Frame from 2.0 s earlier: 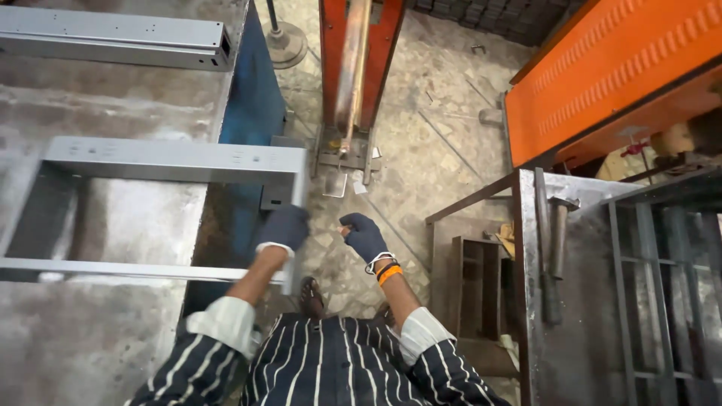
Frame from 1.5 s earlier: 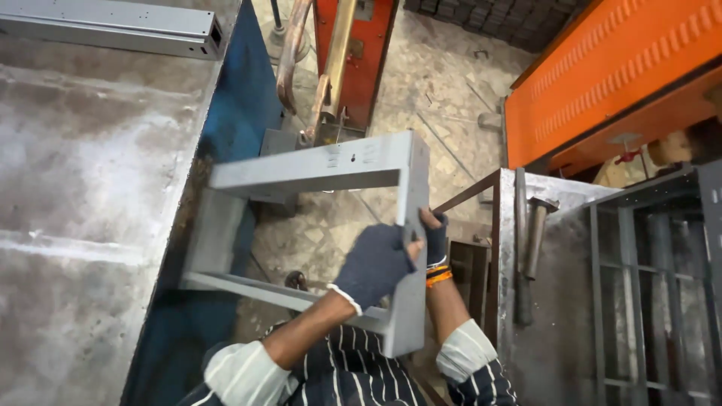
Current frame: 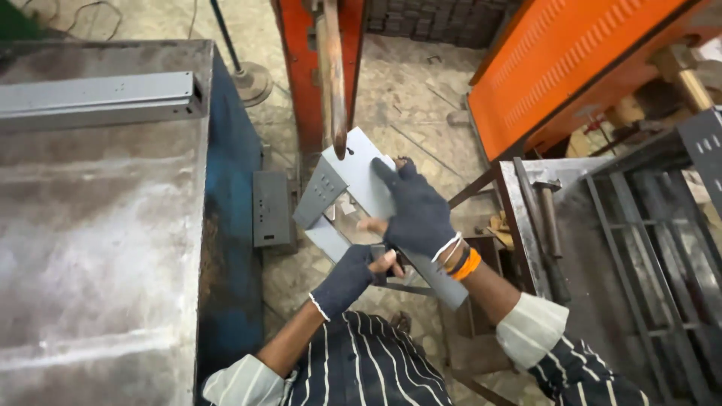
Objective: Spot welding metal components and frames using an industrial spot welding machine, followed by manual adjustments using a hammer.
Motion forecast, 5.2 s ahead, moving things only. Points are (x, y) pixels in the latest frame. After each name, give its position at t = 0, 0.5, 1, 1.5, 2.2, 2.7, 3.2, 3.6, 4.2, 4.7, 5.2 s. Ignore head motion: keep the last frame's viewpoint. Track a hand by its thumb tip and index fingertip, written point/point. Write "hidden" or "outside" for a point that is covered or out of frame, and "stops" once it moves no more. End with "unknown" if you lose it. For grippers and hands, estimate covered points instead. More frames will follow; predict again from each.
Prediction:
grey sheet-metal frame: (370, 220) (370, 214) (372, 207) (372, 208) (369, 208) (368, 208) (366, 209) (372, 217) (382, 218) (390, 220) (388, 219)
left hand: (388, 248)/(395, 271) (305, 187)/(306, 177) (316, 166)/(318, 153) (311, 162)/(314, 152) (319, 147)/(327, 136) (321, 156)/(326, 143) (334, 139)/(321, 115) (336, 150)/(316, 126) (363, 189)/(337, 147) (361, 180)/(332, 153) (330, 174)/(327, 157)

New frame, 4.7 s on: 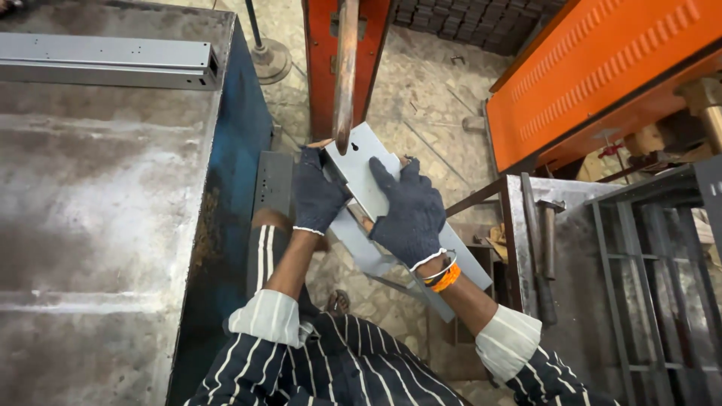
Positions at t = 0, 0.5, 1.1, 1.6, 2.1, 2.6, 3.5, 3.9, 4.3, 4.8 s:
grey sheet-metal frame: (381, 220) (380, 218) (382, 217) (380, 219) (379, 220) (378, 219) (383, 207) (382, 211) (397, 203) (419, 194)
left hand: (358, 175)/(332, 143) (328, 164)/(327, 147) (337, 167)/(332, 145) (333, 159)/(333, 143) (334, 155)/(334, 142) (332, 156)/(334, 145) (337, 153)/(327, 138) (331, 153)/(328, 138) (360, 180)/(338, 136) (371, 188)/(337, 155)
right hand: (364, 222)/(373, 160) (363, 223)/(371, 164) (351, 223)/(379, 148) (361, 215)/(374, 148) (362, 214)/(374, 153) (362, 214)/(373, 156) (362, 207)/(366, 144) (356, 209)/(368, 147) (367, 208)/(373, 148) (390, 209)/(373, 154)

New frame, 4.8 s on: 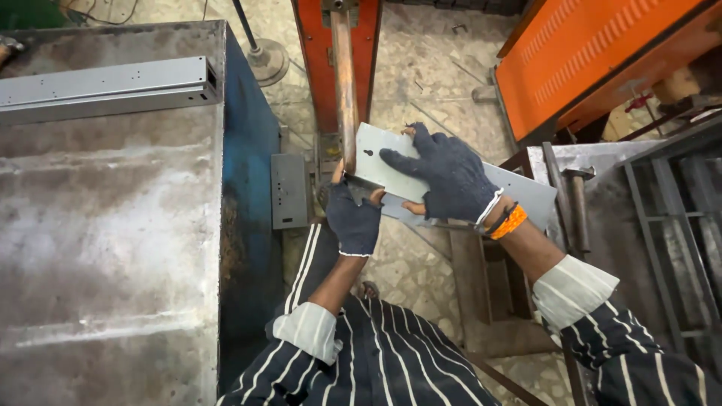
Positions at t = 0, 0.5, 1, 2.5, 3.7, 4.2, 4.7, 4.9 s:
grey sheet-metal frame: (434, 186) (437, 184) (414, 217) (397, 233) (443, 294) (447, 313) (414, 298) (386, 283)
left hand: (385, 186)/(346, 159) (384, 191)/(346, 163) (382, 192)/(354, 150) (369, 195)/(350, 151) (359, 234)/(361, 229) (340, 238)/(340, 248) (339, 217)/(342, 239) (354, 214)/(349, 237)
right hand: (407, 206)/(382, 153) (407, 206)/(379, 152) (392, 221)/(394, 162) (370, 223)/(394, 170) (417, 307)/(424, 251) (460, 359)/(479, 298) (518, 343)/(563, 271) (552, 287)/(580, 255)

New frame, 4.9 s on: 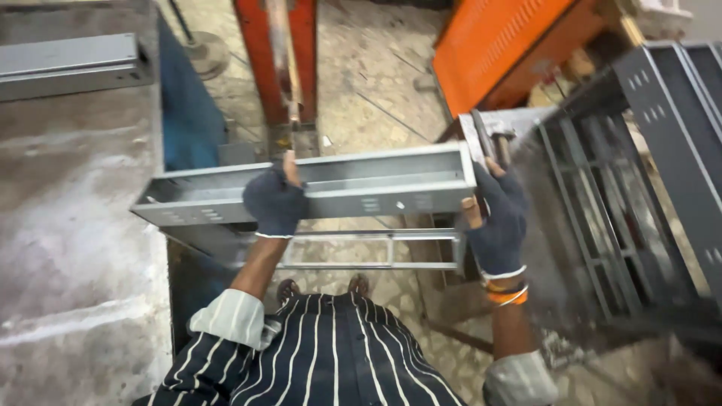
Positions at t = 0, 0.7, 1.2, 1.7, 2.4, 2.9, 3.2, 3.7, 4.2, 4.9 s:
grey sheet-metal frame: (322, 212) (224, 206) (236, 235) (230, 261) (244, 235) (251, 213) (256, 215) (267, 222) (278, 223) (277, 212)
left hand: (290, 155)/(288, 181) (277, 184)/(256, 162) (69, 136)/(109, 174) (254, 176)/(242, 219) (261, 152)/(249, 182) (262, 120)/(254, 149) (265, 119)/(258, 140) (266, 120)/(255, 146) (269, 123)/(262, 149) (273, 120)/(263, 148)
right hand: (461, 197)/(478, 164) (304, 219)/(325, 217) (322, 233)/(332, 223) (316, 218)/(308, 207) (296, 206)/(325, 148) (289, 172)/(316, 112) (293, 168)/(316, 111) (294, 167)/(319, 106) (302, 166)/(321, 107) (315, 146)/(310, 114)

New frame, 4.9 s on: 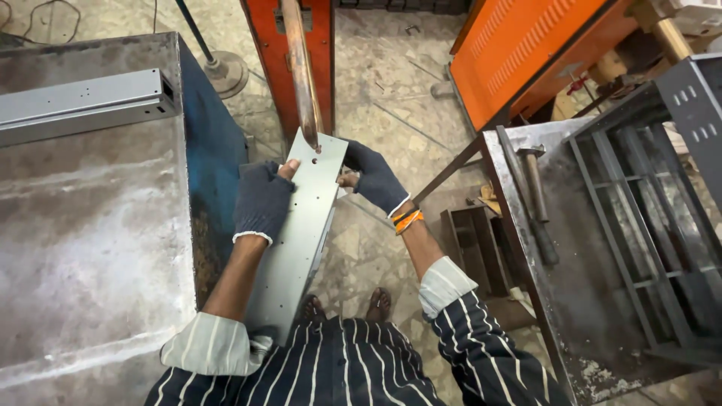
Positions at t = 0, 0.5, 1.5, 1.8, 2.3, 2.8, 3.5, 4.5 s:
grey sheet-metal frame: (299, 231) (294, 233) (283, 229) (292, 265) stops
left hand: (296, 162)/(287, 188) (297, 158)/(286, 178) (338, 160)/(326, 169) (432, 164)/(426, 157) (407, 196)/(391, 189) (403, 199)/(390, 189) (401, 212)/(391, 200) (406, 210)/(398, 197)
right hand: (339, 181)/(332, 147) (333, 181)/(339, 147) (366, 174)/(372, 134) (422, 159)/(430, 140) (423, 203)/(431, 192) (413, 214)/(419, 201) (410, 232)/(415, 220) (420, 218)/(419, 214)

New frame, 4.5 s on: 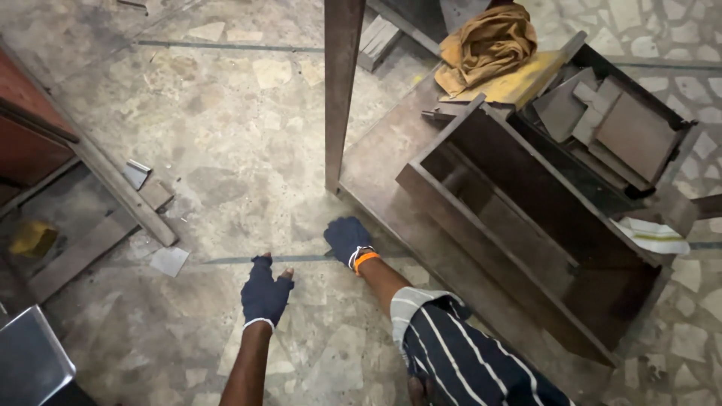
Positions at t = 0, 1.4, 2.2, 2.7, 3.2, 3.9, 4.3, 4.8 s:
left hand: (292, 271)/(266, 253) outside/(232, 348) outside outside unknown
right hand: (334, 244)/(329, 236) outside unknown

